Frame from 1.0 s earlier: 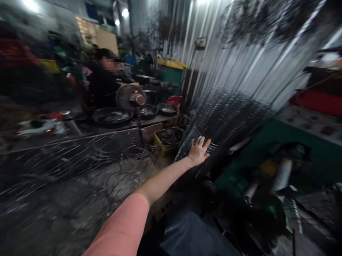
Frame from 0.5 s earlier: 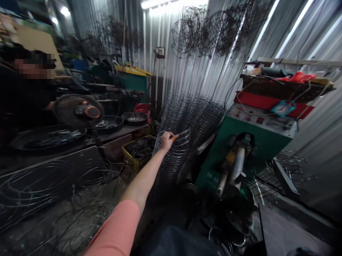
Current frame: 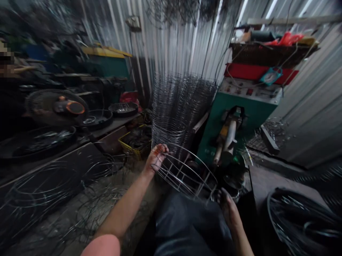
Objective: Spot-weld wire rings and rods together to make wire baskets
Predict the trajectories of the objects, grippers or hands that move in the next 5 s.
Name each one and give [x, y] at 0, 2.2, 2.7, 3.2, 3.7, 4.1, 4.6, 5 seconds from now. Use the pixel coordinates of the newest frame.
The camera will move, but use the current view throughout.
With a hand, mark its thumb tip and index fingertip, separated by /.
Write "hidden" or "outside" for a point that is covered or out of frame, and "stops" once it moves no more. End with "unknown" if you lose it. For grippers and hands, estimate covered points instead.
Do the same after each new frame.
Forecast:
round wire basket frame: [184, 174] [212, 190] [214, 190] [214, 204] [219, 203] [219, 202] [209, 207] [201, 179]
arched wire handle loop: hidden hidden hidden hidden hidden hidden outside [242, 189]
left hand: [162, 145]/[162, 151] [217, 202]/[213, 196] [216, 203]/[214, 197] [221, 205]/[215, 200] [227, 207]/[219, 204] [227, 207]/[220, 203] [215, 201]/[210, 198] [206, 174]/[203, 172]

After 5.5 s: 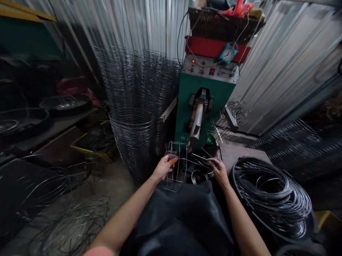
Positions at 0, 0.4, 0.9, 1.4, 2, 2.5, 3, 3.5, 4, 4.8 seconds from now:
round wire basket frame: [174, 167] [176, 165] [177, 164] [176, 165] [178, 166] [176, 161] [178, 163] [178, 161] [179, 159] [175, 161]
arched wire handle loop: [202, 161] [201, 156] [202, 154] [203, 153] [210, 157] [207, 156] [202, 156] [201, 154] [201, 151] [200, 154]
left hand: [179, 159]/[177, 158] [180, 157]/[178, 156] [182, 155]/[179, 155] [182, 153]/[179, 154] [183, 154]/[179, 154] [180, 152]/[176, 153] [182, 153]/[179, 153] [182, 151]/[179, 152] [183, 148]/[179, 149] [180, 152]/[176, 152]
right hand: [209, 161]/[207, 161] [204, 158]/[202, 159] [204, 156]/[202, 157] [203, 154]/[202, 156] [227, 164]/[226, 158] [222, 170]/[221, 169] [200, 160]/[198, 160] [200, 158]/[198, 158] [200, 154]/[198, 155] [198, 158]/[196, 158]

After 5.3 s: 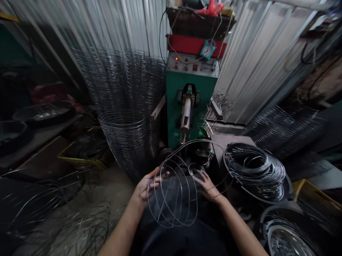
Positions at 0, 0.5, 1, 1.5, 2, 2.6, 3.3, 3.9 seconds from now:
round wire basket frame: [172, 196] [178, 183] [179, 169] [176, 162] [175, 158] [177, 155] [177, 155] [175, 152]
arched wire handle loop: [206, 153] [205, 163] [200, 154] [197, 150] [192, 148] [192, 145] [194, 144] [192, 141]
left hand: [158, 170]/[163, 168] [158, 164]/[171, 168] [180, 166]/[171, 158] [176, 156]/[170, 152] [175, 151]/[170, 149] [177, 146]/[172, 146] [177, 145]/[172, 145] [175, 143]/[169, 143]
right hand: [199, 188]/[194, 178] [199, 199]/[193, 197] [191, 171]/[188, 172] [197, 154]/[196, 150] [189, 145]/[189, 147] [188, 141]/[189, 143] [194, 145]/[196, 147] [188, 143]/[190, 145]

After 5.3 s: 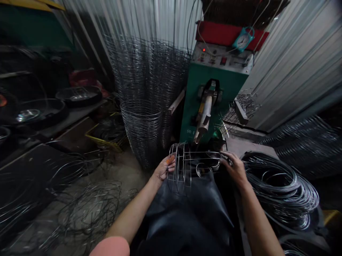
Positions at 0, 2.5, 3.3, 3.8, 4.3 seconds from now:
round wire basket frame: [180, 165] [183, 214] [185, 218] [187, 209] [185, 209]
arched wire handle loop: [207, 159] [187, 144] [194, 150] [196, 145] [195, 144]
left hand: [176, 157]/[177, 154] [184, 146]/[186, 144] [184, 150]/[190, 146] [185, 146]/[192, 141] [188, 146]/[193, 142]
right hand: [220, 159]/[219, 153] [201, 150]/[199, 147] [204, 154]/[199, 151] [203, 148]/[201, 148] [203, 146]/[201, 147]

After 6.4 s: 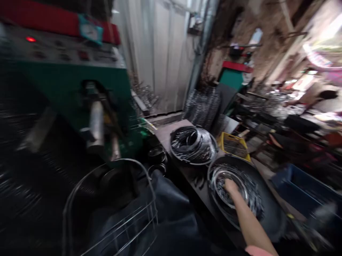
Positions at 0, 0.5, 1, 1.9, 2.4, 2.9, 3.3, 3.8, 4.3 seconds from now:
round wire basket frame: hidden hidden [119, 249] [99, 229] [102, 218] [97, 213] [98, 208] [97, 204] [96, 203]
arched wire handle loop: hidden hidden [115, 183] [114, 181] [115, 175] [113, 173] [112, 170] [109, 171] [105, 166]
small metal wire piece: hidden hidden hidden [123, 173] [120, 168] [119, 165] [119, 162] [116, 158] hidden
right hand: [221, 178]/[224, 181] [228, 188]/[229, 188] [225, 178]/[225, 181] [121, 174]/[128, 177] [120, 168]/[126, 171] [119, 164]/[123, 167] [118, 162]/[122, 165] [114, 157]/[120, 159] [132, 183]/[133, 186]

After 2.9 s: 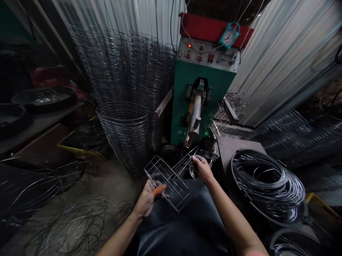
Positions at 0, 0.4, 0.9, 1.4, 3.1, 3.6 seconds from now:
round wire basket frame: [167, 183] [168, 179] [168, 176] [167, 174] [168, 182] [169, 192]
arched wire handle loop: [185, 160] [185, 157] [183, 156] [183, 151] [201, 186] [196, 176]
small metal wire piece: [191, 156] [191, 154] [190, 149] hidden hidden hidden
left hand: [166, 186]/[159, 175] [166, 182]/[160, 171] [168, 173]/[162, 165] [167, 177]/[160, 168] [167, 199]/[166, 181] [170, 192]/[165, 187]
right hand: [192, 157]/[191, 160] [191, 154]/[191, 157] [191, 148]/[191, 151] [193, 179]/[190, 181] outside outside

